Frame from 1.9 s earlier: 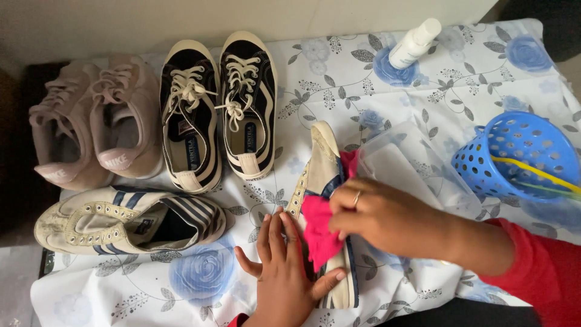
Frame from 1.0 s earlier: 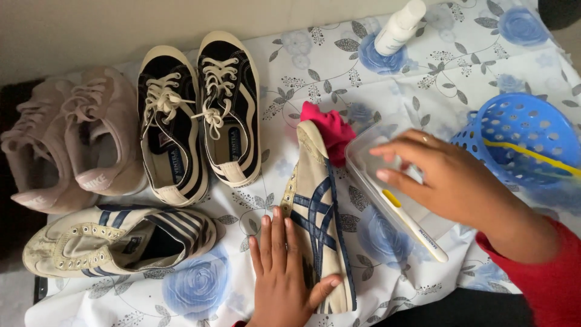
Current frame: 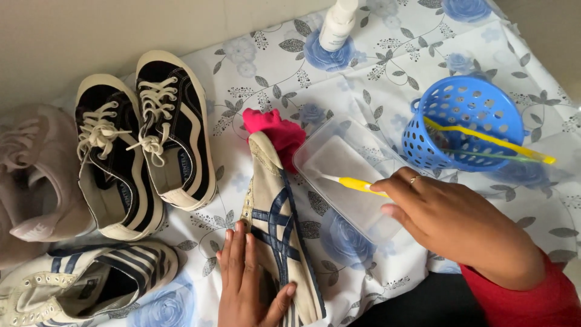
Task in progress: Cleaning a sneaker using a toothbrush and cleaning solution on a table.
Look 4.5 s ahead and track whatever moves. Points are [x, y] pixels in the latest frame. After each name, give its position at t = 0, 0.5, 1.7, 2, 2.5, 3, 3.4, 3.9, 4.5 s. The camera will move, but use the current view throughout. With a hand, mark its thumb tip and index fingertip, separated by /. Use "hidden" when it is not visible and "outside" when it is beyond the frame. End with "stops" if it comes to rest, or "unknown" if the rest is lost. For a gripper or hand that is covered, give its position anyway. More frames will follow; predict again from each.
yellow and white toothbrush: [365, 187] [368, 192] [361, 205] [364, 198] [363, 197] [373, 190] [362, 204] [362, 202] [366, 199]
right hand: [389, 213]/[382, 193] [407, 210]/[376, 190] [407, 238]/[371, 204] [418, 224]/[380, 193] [419, 221]/[380, 188] [434, 222]/[383, 190] [451, 239]/[380, 215] [455, 240]/[364, 222] [446, 254]/[364, 243]

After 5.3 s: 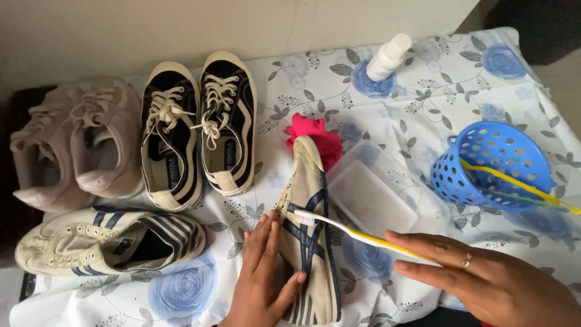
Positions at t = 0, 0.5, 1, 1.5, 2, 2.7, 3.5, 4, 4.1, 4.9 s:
yellow and white toothbrush: [370, 240] [364, 233] [369, 230] [372, 218] [366, 251] [365, 241] [361, 264] [369, 258] [365, 252] [347, 236]
left hand: [302, 273]/[278, 222] [305, 299]/[274, 222] [276, 275]/[273, 222] [310, 318]/[271, 223] [311, 320]/[270, 223] outside/[271, 224] outside/[271, 225] [320, 323]/[271, 225] [320, 323]/[271, 225] [311, 303]/[259, 222]
right hand: [451, 282]/[395, 268] [428, 260]/[385, 231] [417, 246]/[392, 224] [423, 239]/[397, 216] [415, 260]/[386, 246] [417, 255]/[391, 245] [414, 279]/[385, 264] [421, 272]/[392, 257] [416, 267]/[387, 248] [390, 256]/[366, 235]

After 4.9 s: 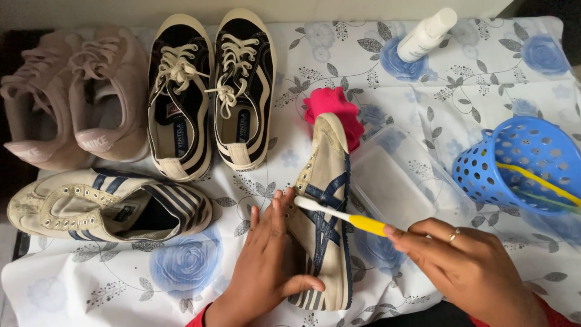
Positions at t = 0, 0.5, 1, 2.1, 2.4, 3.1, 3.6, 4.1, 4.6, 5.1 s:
yellow and white toothbrush: [366, 223] [367, 229] [385, 243] [398, 242] [396, 256] [413, 230] [400, 252] [403, 239] [397, 229] [375, 224]
cream sneaker with navy stripes: [325, 210] [325, 210] [326, 210] [326, 210] [328, 210] [316, 210] [315, 210] [313, 209] [323, 212] [326, 209]
left hand: [324, 289]/[276, 201] [327, 290]/[279, 200] [306, 261]/[269, 190] [277, 240]/[273, 209] [298, 253]/[305, 230] [285, 238]/[290, 220] [302, 245]/[290, 215] [301, 243]/[291, 213] [296, 241]/[298, 221] [294, 242]/[299, 222]
right hand: [411, 249]/[389, 225] [413, 253]/[390, 228] [431, 262]/[410, 243] [448, 264]/[424, 242] [442, 274]/[424, 262] [464, 261]/[435, 227] [448, 272]/[430, 264] [451, 262]/[434, 255] [433, 250]/[421, 236] [413, 245]/[400, 230]

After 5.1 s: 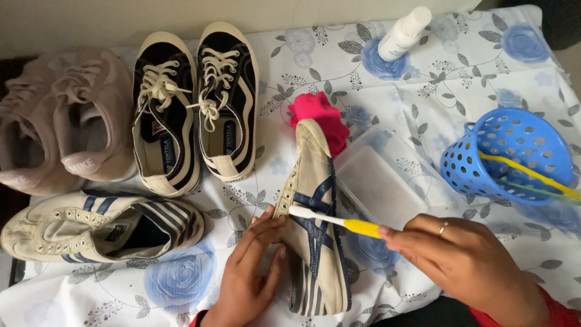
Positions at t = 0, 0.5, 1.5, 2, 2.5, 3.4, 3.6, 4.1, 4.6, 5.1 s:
yellow and white toothbrush: [360, 227] [364, 218] [360, 215] [389, 203] [367, 216] [377, 203] [382, 197] [383, 189] [382, 191] [382, 196]
cream sneaker with navy stripes: [314, 215] [313, 218] [314, 218] [307, 219] [305, 218] [301, 216] [302, 215] [301, 211] stops
left hand: [281, 251]/[285, 231] [283, 254]/[285, 232] [296, 255]/[290, 222] [294, 253]/[282, 221] [295, 253]/[279, 214] [298, 257]/[277, 212] stops
right hand: [399, 246]/[385, 232] [401, 245]/[385, 224] [394, 241]/[379, 224] [424, 229]/[416, 213] [396, 235]/[396, 232] [406, 217]/[398, 209] [409, 211]/[401, 203] [408, 205]/[399, 192] [407, 206]/[398, 191] [408, 210]/[399, 199]

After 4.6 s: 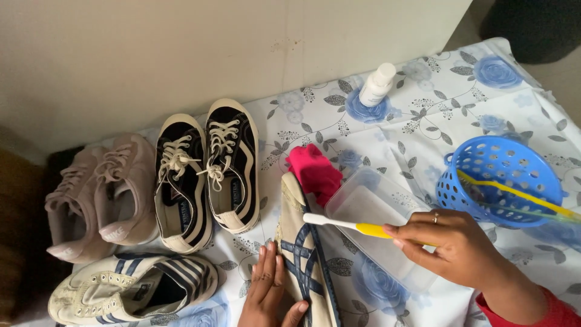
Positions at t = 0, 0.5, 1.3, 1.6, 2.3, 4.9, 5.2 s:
yellow and white toothbrush: [370, 230] [370, 234] [370, 234] [370, 237] [355, 256] [357, 256] [358, 261]
cream sneaker with navy stripes: [304, 254] [304, 254] [304, 254] [303, 252] [303, 249] [305, 236] [306, 238]
left hand: [308, 302]/[280, 256] [307, 303]/[280, 256] [304, 303]/[280, 255] [306, 301]/[280, 255] [303, 300]/[280, 254] [291, 267]/[282, 257] [293, 268]/[283, 254]
right hand: [397, 241]/[384, 228] [397, 246]/[386, 236] [398, 247]/[388, 237] [398, 249]/[388, 242] [389, 270]/[367, 252] [398, 275]/[371, 250] [398, 279]/[370, 256]

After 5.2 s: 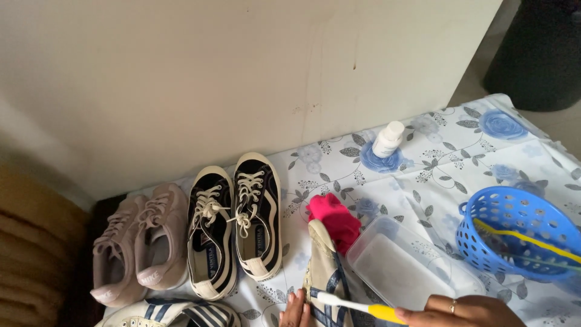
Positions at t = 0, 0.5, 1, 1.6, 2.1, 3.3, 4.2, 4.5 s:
yellow and white toothbrush: [382, 312] outside outside outside outside outside stops
cream sneaker with navy stripes: [328, 287] [328, 292] [329, 291] [328, 295] [330, 300] [334, 310] stops
left hand: [316, 320]/[305, 304] [310, 316]/[302, 294] [310, 320]/[301, 295] outside/[308, 304] outside/[309, 305] outside/[309, 307] stops
right hand: outside/[394, 308] outside/[395, 319] outside/[400, 319] outside/[396, 319] outside/[402, 326] outside outside outside

